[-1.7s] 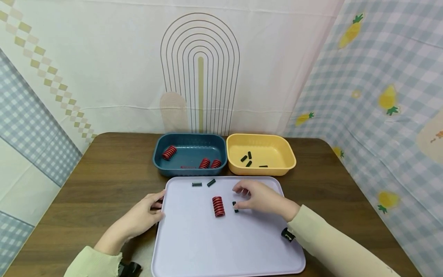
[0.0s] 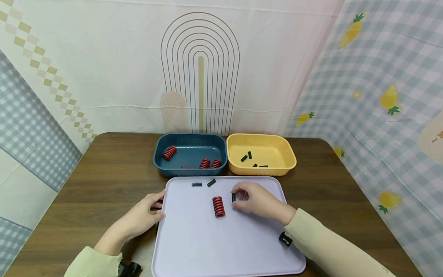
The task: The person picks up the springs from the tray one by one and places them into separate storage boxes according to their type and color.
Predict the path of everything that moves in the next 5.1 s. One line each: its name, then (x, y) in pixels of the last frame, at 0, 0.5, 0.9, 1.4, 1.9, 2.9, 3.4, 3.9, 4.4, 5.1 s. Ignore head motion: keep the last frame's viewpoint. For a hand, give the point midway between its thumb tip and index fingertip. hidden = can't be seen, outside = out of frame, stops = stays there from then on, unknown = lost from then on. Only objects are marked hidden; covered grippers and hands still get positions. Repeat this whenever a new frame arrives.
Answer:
small dark green spring: (234, 198) (245, 170) (258, 155) (263, 155) (263, 156) (248, 160) stops
right hand: (234, 199) (244, 172) (257, 156) (261, 156) (262, 157) (248, 164) (230, 176) (219, 184) (215, 185) (213, 188)

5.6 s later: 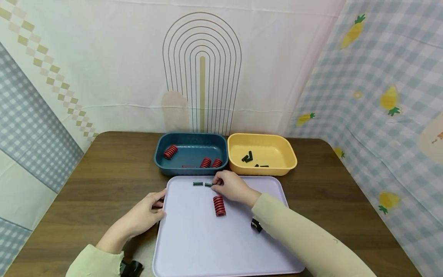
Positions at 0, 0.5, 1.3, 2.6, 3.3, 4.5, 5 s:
small dark green spring: (209, 185) (216, 186) (240, 174) (267, 155) (267, 157) (275, 162) (275, 162)
right hand: (214, 187) (221, 188) (239, 175) (271, 157) (271, 159) (228, 170) (205, 182)

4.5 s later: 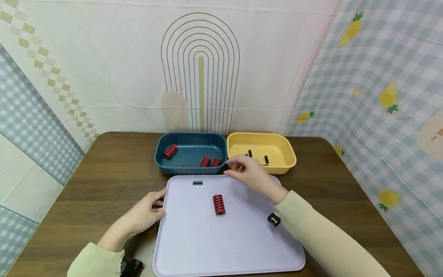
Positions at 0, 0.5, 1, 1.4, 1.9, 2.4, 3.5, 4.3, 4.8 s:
small dark green spring: (197, 183) (197, 183) (198, 183) (200, 186) (230, 186) (231, 186) (255, 153) (261, 153) (262, 158)
right hand: (227, 169) (205, 181) (199, 185) (202, 188) (232, 187) (233, 189) (257, 157) (264, 154) (269, 157)

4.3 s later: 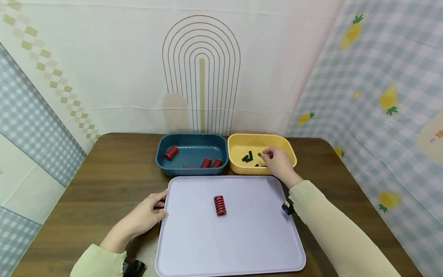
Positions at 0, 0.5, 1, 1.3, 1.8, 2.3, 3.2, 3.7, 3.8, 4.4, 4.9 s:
small dark green spring: (261, 155) (263, 159) (264, 164) stops
right hand: (264, 155) (269, 158) (278, 178) (279, 187) (274, 191) (242, 198) (215, 206) stops

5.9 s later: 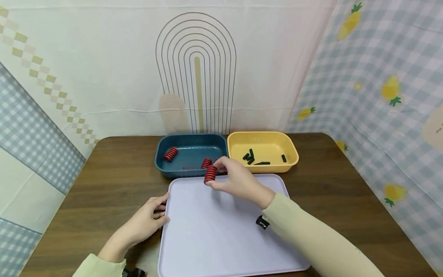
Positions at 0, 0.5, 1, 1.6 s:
large red spring: (210, 175) (201, 156) (195, 156) (195, 159)
right hand: (212, 176) (202, 156) (196, 156) (196, 158)

